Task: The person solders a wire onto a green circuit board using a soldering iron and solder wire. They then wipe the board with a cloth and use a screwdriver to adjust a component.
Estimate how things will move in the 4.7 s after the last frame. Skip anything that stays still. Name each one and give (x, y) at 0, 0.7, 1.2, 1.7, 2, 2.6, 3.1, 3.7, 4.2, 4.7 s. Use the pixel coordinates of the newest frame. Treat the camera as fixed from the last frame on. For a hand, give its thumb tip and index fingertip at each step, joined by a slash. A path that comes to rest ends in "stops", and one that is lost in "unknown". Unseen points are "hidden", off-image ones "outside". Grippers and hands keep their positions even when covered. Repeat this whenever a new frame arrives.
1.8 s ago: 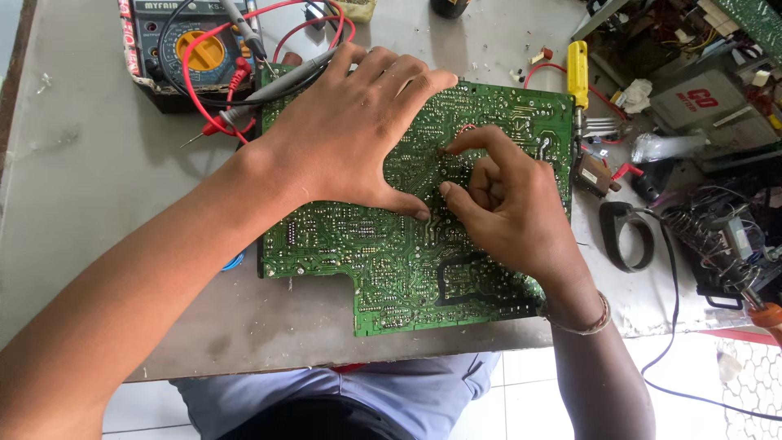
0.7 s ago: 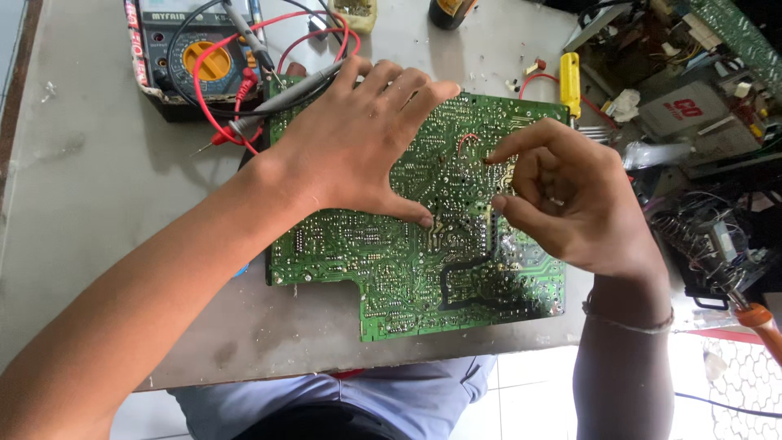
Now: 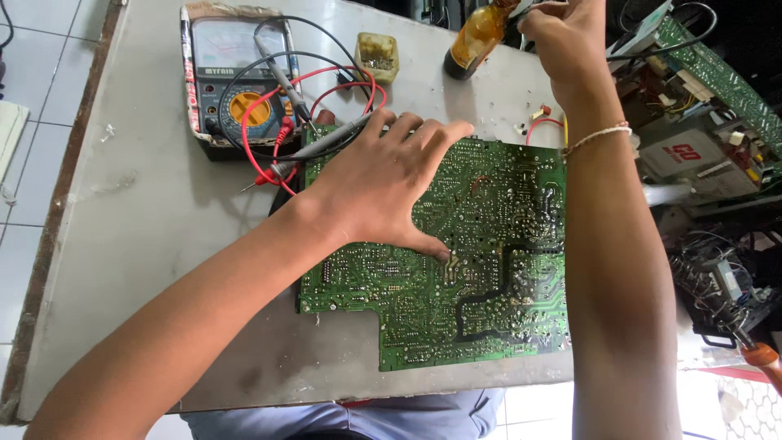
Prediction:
left hand: (450, 265)/(466, 133) (451, 262)/(468, 135) (450, 263)/(465, 138) (449, 263)/(465, 141) (450, 263)/(465, 139) (455, 268)/(463, 141) (451, 266)/(465, 141) (449, 266)/(470, 139) (480, 174)/(472, 91) (402, 95)/(394, 89)
right hand: (529, 26)/outside (522, 68)/(494, 28) (506, 70)/(498, 36) (500, 73)/(501, 44) (502, 90)/(499, 57) (543, 115)/(510, 104) (546, 123)/(512, 122) (520, 73)/(541, 77) (542, 81)/(572, 98) (577, 126)/(545, 76)

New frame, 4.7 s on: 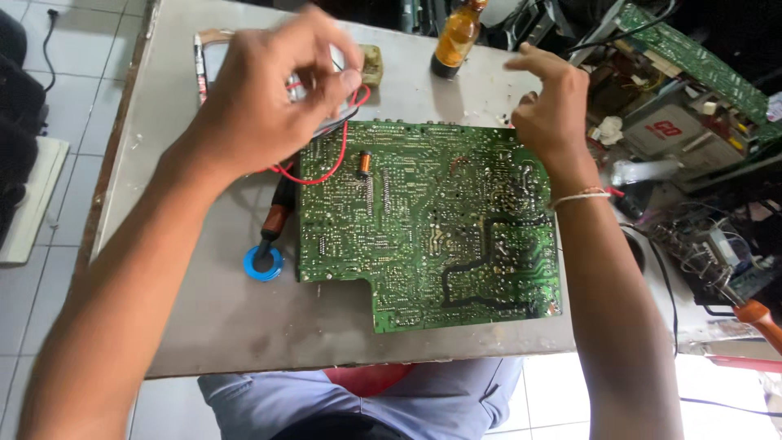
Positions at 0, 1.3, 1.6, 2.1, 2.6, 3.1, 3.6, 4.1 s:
blue solder spool: (263, 263) (252, 286) (256, 325) (340, 291) stops
strand of solder wire: hidden hidden hidden hidden hidden hidden (299, 259) (407, 164)
orange and black desoldering pump: (280, 210) (280, 210) (280, 210) (258, 227) (196, 219) (213, 211) stops
left hand: (358, 73)/(351, 68) (282, 312)/(276, 301) (267, 316)/(259, 310) (251, 249)/(251, 187) (163, 235)/(204, 203) (283, 324)/(285, 318) (304, 221)/(308, 214) (399, 161)/(400, 170)
right hand: (541, 105)/(506, 63) (592, 309)/(590, 308) (598, 324)/(597, 317) (595, 324)/(586, 332) (605, 332)/(598, 315) (638, 354)/(653, 341) (723, 349)/(726, 349) outside

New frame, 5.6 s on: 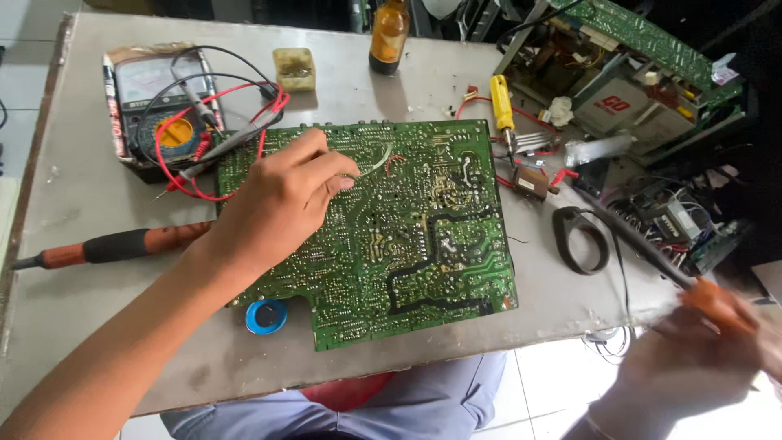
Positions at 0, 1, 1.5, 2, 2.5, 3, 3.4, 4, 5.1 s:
orange-handled soldering iron: (701, 296) (459, 187) (469, 161) (522, 180) (516, 203) (502, 217) (497, 220) (497, 222) (507, 163)
strand of solder wire: (364, 175) (379, 219) (368, 209) (348, 183) (341, 183) stops
left hand: (340, 179)/(349, 174) (344, 218)/(368, 217) (353, 217)/(338, 229) (326, 190)/(321, 197) (325, 187)/(317, 193) (322, 188)/(320, 197) (326, 193)/(321, 200) (326, 192)/(322, 202) (329, 189)/(317, 198)
right hand: (759, 331)/(749, 321) (385, 246)/(395, 224) (408, 181)/(412, 185) (535, 205)/(542, 201) (535, 208)/(541, 212) (517, 216)/(530, 216) (512, 216)/(526, 218) (510, 219)/(525, 219) (521, 157)/(538, 163)

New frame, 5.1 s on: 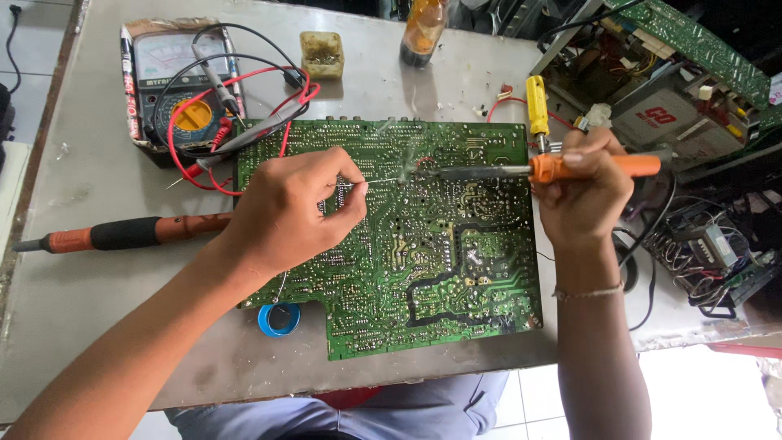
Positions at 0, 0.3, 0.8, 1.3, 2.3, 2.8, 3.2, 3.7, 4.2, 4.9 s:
orange-handled soldering iron: (546, 169) (536, 185) (531, 190) stops
right hand: (567, 165)/(585, 173) (563, 183)/(575, 189) (555, 187)/(570, 190) (554, 188)/(569, 191) (554, 186)/(570, 188) (555, 187)/(572, 189) (555, 187)/(570, 189) (556, 190)/(571, 195) stops

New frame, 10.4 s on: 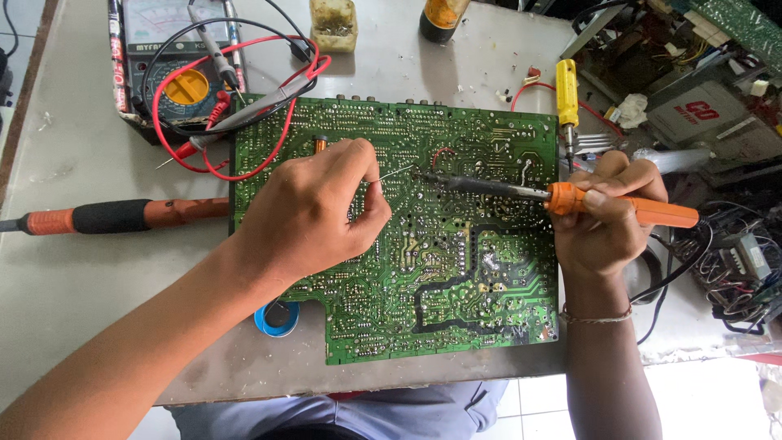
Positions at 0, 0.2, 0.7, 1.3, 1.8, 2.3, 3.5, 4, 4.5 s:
strand of solder wire: (387, 176) (388, 176) (395, 176) (397, 177) (398, 175) (394, 172) (371, 154) (372, 156) (375, 163)
left hand: (370, 177)/(360, 186) (370, 178)/(360, 187) (376, 180)/(368, 189) (372, 182)/(369, 195) (373, 180)/(369, 193) (377, 178)/(369, 187) (356, 165)/(347, 172) (357, 166)/(348, 173) (362, 172)/(351, 176)

